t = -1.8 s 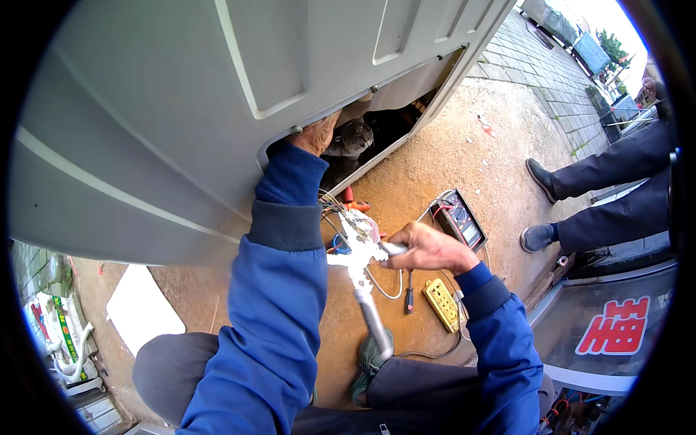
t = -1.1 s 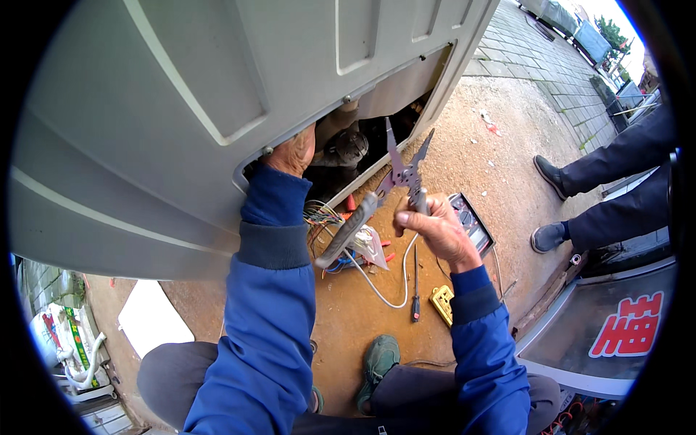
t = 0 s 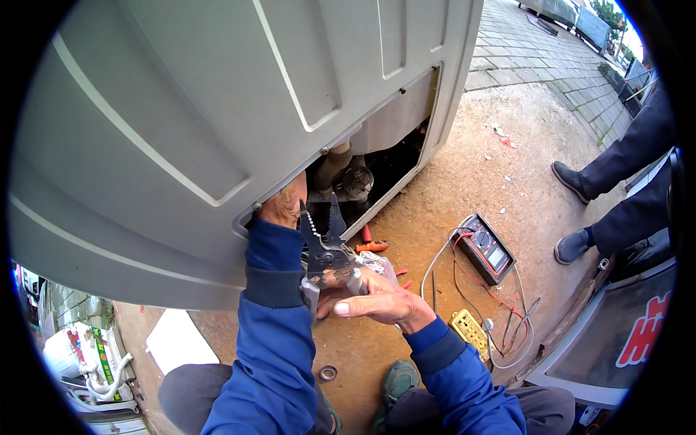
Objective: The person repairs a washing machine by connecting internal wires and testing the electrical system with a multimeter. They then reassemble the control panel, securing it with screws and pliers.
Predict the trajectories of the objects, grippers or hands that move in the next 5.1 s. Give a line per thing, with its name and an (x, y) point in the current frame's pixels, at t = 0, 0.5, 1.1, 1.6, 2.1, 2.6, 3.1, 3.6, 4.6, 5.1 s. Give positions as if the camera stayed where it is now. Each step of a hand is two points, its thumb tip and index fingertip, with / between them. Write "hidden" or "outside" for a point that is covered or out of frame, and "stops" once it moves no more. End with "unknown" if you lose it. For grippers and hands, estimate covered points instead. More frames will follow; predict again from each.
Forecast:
grey-handled wire stripper pliers: (328, 261) (368, 198) (357, 147) (361, 128) (369, 128) (364, 141) (374, 129) (374, 128) (391, 224) (402, 269)
left hand: (311, 145)/(304, 117) (279, 152)/(283, 123) (258, 141)/(255, 118) (256, 141)/(259, 115) (255, 146)/(258, 113) (242, 151)/(255, 113) (271, 140)/(281, 112) (263, 162)/(260, 127) (272, 160)/(272, 138) (295, 149)/(312, 134)
right hand: (336, 303)/(308, 284) (385, 235)/(333, 221) (391, 169)/(335, 169) (384, 135)/(341, 145) (390, 135)/(358, 159) (376, 163)/(364, 169) (373, 159)/(414, 117) (357, 132)/(406, 94) (381, 241)/(400, 218) (398, 119)/(377, 129)

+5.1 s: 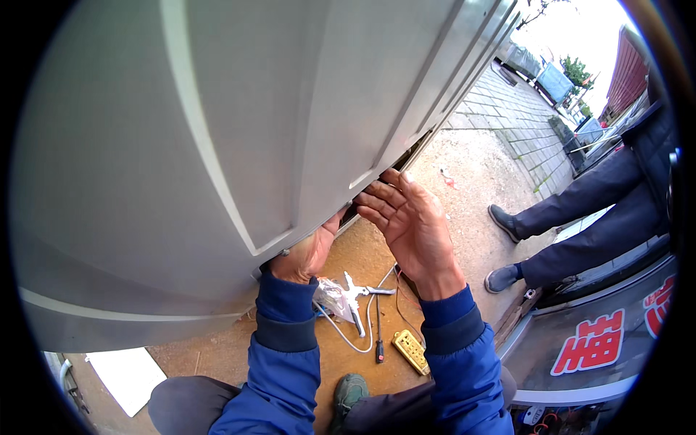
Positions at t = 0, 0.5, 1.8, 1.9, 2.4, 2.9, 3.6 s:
left hand: (297, 181)/(311, 167) (306, 183)/(329, 169) (314, 179)/(357, 164) (311, 178)/(356, 165) (300, 183)/(334, 171) (282, 182)/(319, 156) (278, 197)/(315, 177)
right hand: (405, 178)/(379, 179) (415, 149)/(375, 168) (403, 170)/(379, 174) (407, 172)/(379, 173) (405, 173)/(378, 178) (423, 164)/(391, 163) (416, 165)/(394, 125)

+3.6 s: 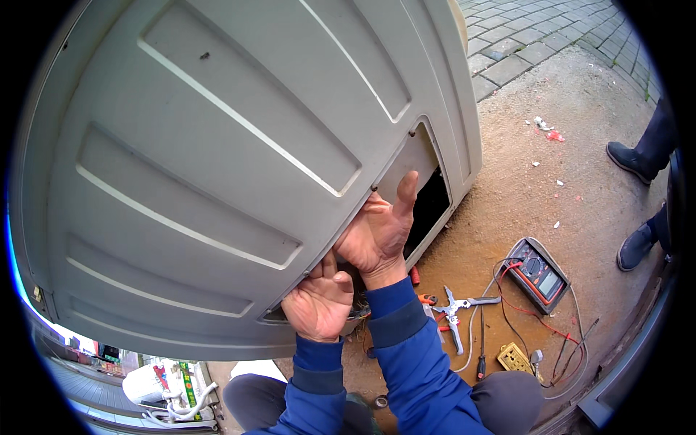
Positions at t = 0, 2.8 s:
right hand: (422, 176)/(345, 161) (504, 355)/(509, 352)

